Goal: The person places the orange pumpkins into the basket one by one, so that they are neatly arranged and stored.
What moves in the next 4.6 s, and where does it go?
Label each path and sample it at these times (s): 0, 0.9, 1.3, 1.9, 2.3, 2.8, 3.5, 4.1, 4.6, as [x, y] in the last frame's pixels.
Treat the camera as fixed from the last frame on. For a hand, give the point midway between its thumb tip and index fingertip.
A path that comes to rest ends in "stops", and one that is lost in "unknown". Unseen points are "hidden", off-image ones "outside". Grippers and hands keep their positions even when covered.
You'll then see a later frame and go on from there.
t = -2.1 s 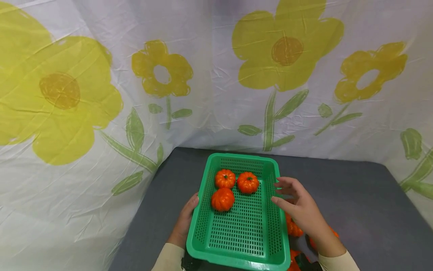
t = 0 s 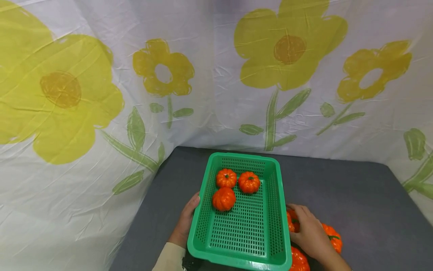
small orange pumpkin with green stem: [293, 221] [300, 210] [301, 207] [292, 201] [281, 200] [269, 196] [258, 185] [247, 185] [247, 193]
right hand: [278, 217] [291, 205] [293, 201] [285, 196] [272, 196] [259, 193] [250, 181] [237, 183] [237, 189]

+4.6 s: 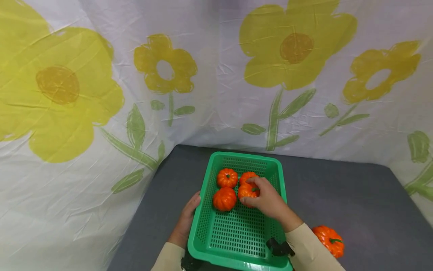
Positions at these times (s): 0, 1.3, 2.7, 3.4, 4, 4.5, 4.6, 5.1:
small orange pumpkin with green stem: [248, 194] [249, 204] stops
right hand: [239, 190] [240, 199] [239, 186] [248, 187] [262, 191] [275, 201] [279, 203] [306, 213]

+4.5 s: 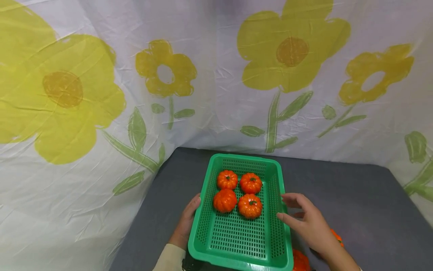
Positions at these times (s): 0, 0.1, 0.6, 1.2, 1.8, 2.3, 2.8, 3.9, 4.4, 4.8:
orange pumpkin with long green stem: [336, 239] [336, 239] [336, 239] [327, 242] [326, 244] [325, 245] [327, 240] [306, 217] [288, 212] [275, 203]
right hand: [274, 202] [278, 204] [305, 213] [318, 233] [319, 235] [317, 236] [320, 230] [299, 207] [279, 204] [266, 197]

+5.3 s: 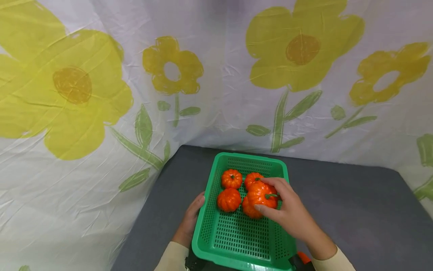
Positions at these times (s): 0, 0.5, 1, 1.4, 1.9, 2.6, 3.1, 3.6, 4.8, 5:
orange pumpkin with long green stem: [262, 198] [250, 196] [237, 201] [230, 212] [226, 224] [224, 236] stops
right hand: [253, 193] [240, 191] [227, 196] [221, 208] [216, 222] [219, 219] [228, 211] [235, 201] [266, 191] [271, 191]

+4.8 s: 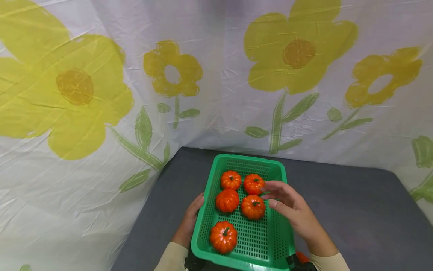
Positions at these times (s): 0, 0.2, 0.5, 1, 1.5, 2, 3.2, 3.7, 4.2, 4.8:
large ribbed orange pumpkin: [302, 259] [302, 259] [302, 259] [302, 259] [302, 259] [302, 259] [303, 263] [303, 263] [306, 262] [313, 258]
right hand: [264, 191] [269, 192] [278, 194] [288, 202] [295, 213] [296, 226] [291, 255] [292, 256] [294, 251] [306, 243]

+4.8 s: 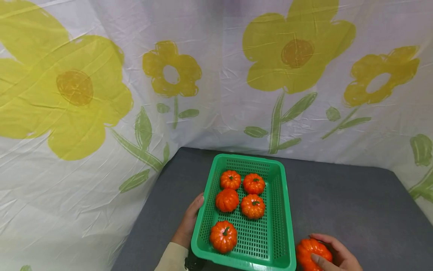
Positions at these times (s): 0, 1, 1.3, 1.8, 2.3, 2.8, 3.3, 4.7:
large ribbed orange pumpkin: [313, 256] [318, 245] [316, 242] [307, 238] [296, 234] [285, 234] [278, 231] [265, 224]
right hand: [306, 242] [312, 230] [310, 227] [302, 223] [290, 220] [278, 220] [272, 217] [258, 212]

